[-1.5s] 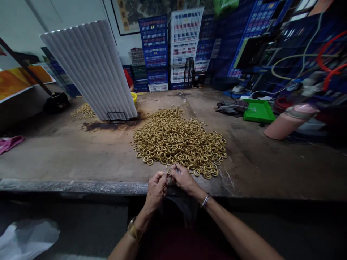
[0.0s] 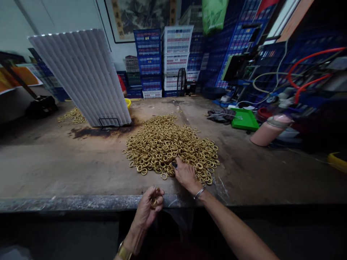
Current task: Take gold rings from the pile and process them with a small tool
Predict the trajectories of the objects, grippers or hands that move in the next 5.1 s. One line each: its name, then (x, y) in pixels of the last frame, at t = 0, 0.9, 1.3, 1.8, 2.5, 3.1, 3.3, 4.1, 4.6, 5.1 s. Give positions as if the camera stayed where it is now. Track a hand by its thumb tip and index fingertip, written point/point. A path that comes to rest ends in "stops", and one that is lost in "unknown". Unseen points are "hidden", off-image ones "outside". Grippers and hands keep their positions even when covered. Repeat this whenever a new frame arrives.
small dark hand tool: (175, 164) (172, 170) (173, 173) (172, 174) (166, 177) (170, 176) (169, 179) (177, 181) (171, 196) (164, 177)
bunch of gold rings: (155, 201) hidden hidden (158, 196) (156, 196) (155, 196) (154, 198) (162, 209) (157, 210) (152, 211)
gold ring: hidden hidden hidden hidden hidden (160, 179) (160, 180) (167, 190) (167, 196) (156, 198)
left hand: (156, 186)/(157, 192) (159, 177)/(158, 175) (161, 176)/(162, 179) (161, 179)/(162, 184) (160, 180)/(160, 186) (157, 179)/(157, 184) (158, 181)/(156, 185) (165, 190)/(166, 194) (168, 192)/(167, 197) (154, 194)/(156, 197)
right hand: (176, 168)/(176, 164) (165, 173)/(165, 175) (164, 175)/(165, 178) (164, 175)/(165, 180) (168, 182)/(164, 183) (162, 179)/(163, 182) (164, 179)/(164, 182) (170, 185)/(170, 189) (173, 199)/(169, 199) (166, 182)/(166, 177)

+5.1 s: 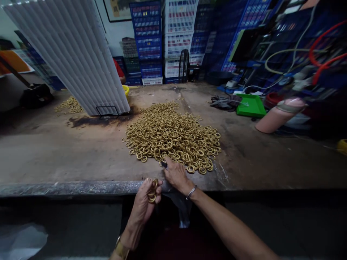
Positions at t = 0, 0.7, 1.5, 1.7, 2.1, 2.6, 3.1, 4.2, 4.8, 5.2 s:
small dark hand tool: (164, 164) (160, 162) (169, 163) (172, 166) (175, 173) (171, 181) (171, 175) (174, 171) stops
bunch of gold rings: (152, 195) (146, 193) hidden hidden hidden hidden hidden hidden hidden (159, 196)
gold ring: hidden (160, 166) (163, 168) (163, 169) (164, 178) (165, 182) (166, 186) hidden hidden hidden
left hand: (153, 179)/(156, 183) (150, 178)/(150, 180) (163, 165)/(162, 172) (164, 168)/(164, 171) (163, 177)/(164, 183) (163, 181)/(164, 186) (165, 185)/(165, 190) (164, 178)/(165, 175) (165, 180)/(167, 184) (164, 179)/(165, 184)
right hand: (166, 169)/(166, 164) (162, 165)/(163, 162) (166, 165)/(165, 165) (166, 164)/(166, 170) (165, 174)/(167, 179) (169, 183)/(168, 185) (173, 181)/(169, 177) (166, 177)/(169, 180) (167, 173)/(168, 178) (167, 174)/(169, 180)

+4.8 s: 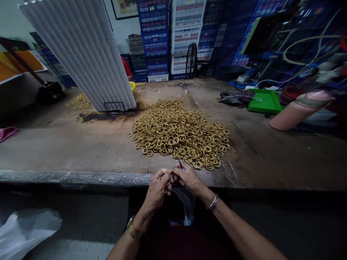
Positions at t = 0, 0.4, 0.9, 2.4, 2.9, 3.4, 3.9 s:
small dark hand tool: (181, 165) (181, 164) (176, 174) (186, 160) (180, 163) (178, 167) (175, 174)
bunch of gold rings: hidden (165, 189) (164, 190) (162, 180) hidden hidden hidden
gold ring: hidden hidden hidden (173, 162) (170, 167) (169, 171) (169, 173)
left hand: (171, 173)/(173, 178) (169, 173)/(170, 177) (167, 173)/(168, 177) (164, 166)/(164, 170) (167, 169)/(169, 172) (169, 170)/(171, 176) (169, 171)/(170, 177)
right hand: (172, 168)/(173, 172) (173, 168)/(175, 174) (173, 175)/(172, 179) (174, 161)/(175, 163) (171, 167)/(170, 167) (170, 166)/(171, 172) (174, 175)/(172, 178)

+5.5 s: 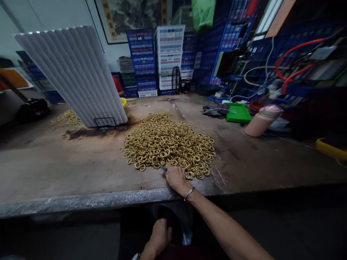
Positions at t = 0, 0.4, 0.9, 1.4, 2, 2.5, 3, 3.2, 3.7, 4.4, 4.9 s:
small dark hand tool: (164, 169) (172, 166) (177, 177) (176, 179) (169, 188) (169, 175) (165, 171) (167, 173) (171, 180) (168, 185) (167, 181)
gold ring: hidden (166, 170) (167, 183) (166, 185) (164, 187) (159, 186) (152, 197) (153, 197) hidden hidden hidden
gold ring: hidden hidden hidden hidden hidden hidden hidden (164, 179) (161, 184) (162, 183) (162, 187)
left hand: (172, 227)/(171, 228) (175, 206)/(178, 207) (166, 183)/(168, 184) (166, 185)/(169, 191) (164, 185)/(166, 192) (157, 187)/(161, 192) (151, 182)/(154, 188) (155, 181)/(156, 183) (162, 185)/(164, 189) (159, 183)/(161, 189) (160, 187)/(162, 193)
right hand: (168, 172)/(168, 168) (169, 170)/(167, 170) (169, 179)/(171, 185) (168, 181)/(169, 187) (171, 193)/(167, 195) (169, 178)/(168, 176) (166, 175)/(167, 171) (165, 177)/(165, 175) (163, 179)/(164, 185) (165, 185)/(164, 189) (169, 184)/(165, 184)

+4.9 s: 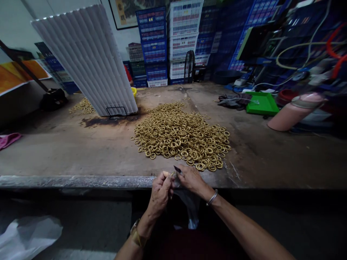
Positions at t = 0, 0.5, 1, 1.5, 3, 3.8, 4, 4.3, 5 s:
small dark hand tool: (177, 170) (173, 157) (182, 160) (180, 167) (176, 155) (181, 160) (181, 159) (180, 162) (180, 162)
gold ring: hidden hidden hidden hidden hidden (174, 162) (172, 169) stops
left hand: (171, 174)/(172, 180) (162, 171)/(165, 171) (168, 167)/(169, 167) (170, 170)/(171, 175) (164, 171)/(166, 175) (168, 169)/(167, 168) (171, 171)/(170, 165) (171, 173)/(174, 170) (167, 170)/(169, 175)
right hand: (179, 173)/(175, 173) (179, 160)/(178, 158) (172, 162)/(173, 165) (173, 165)/(174, 168) (177, 159)/(177, 156) (176, 161)/(173, 161) (174, 167)/(173, 165) (172, 171)/(173, 169) (173, 166)/(173, 171)

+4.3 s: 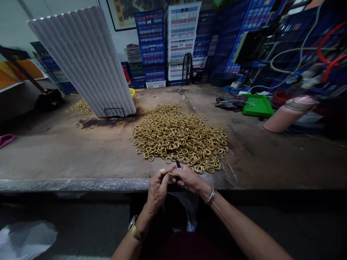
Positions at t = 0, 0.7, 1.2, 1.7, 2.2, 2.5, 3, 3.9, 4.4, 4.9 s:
small dark hand tool: (178, 164) (178, 164) (171, 176) (168, 161) (176, 164) (177, 162) (176, 166) (171, 176) (176, 158) (174, 157)
gold ring: (170, 174) (169, 173) (166, 175) (159, 174) hidden hidden hidden hidden hidden hidden
gold ring: hidden hidden hidden hidden (168, 167) (168, 170) (167, 171) (167, 174) (163, 176) hidden
left hand: (169, 175)/(172, 172) (165, 173)/(168, 178) (165, 174)/(165, 181) (157, 171)/(159, 175) (158, 170)/(159, 173) (166, 169)/(167, 169) (167, 171)/(168, 175) (165, 172)/(166, 178) (160, 172)/(163, 178) (159, 171)/(161, 175)
right hand: (171, 173)/(171, 171) (171, 168)/(172, 173) (171, 178)/(168, 181) (168, 163)/(169, 161) (170, 163)/(170, 167) (169, 169)/(172, 171) (168, 168)/(171, 172) (171, 178)/(168, 180) (177, 162)/(177, 159) (177, 160)/(175, 159)

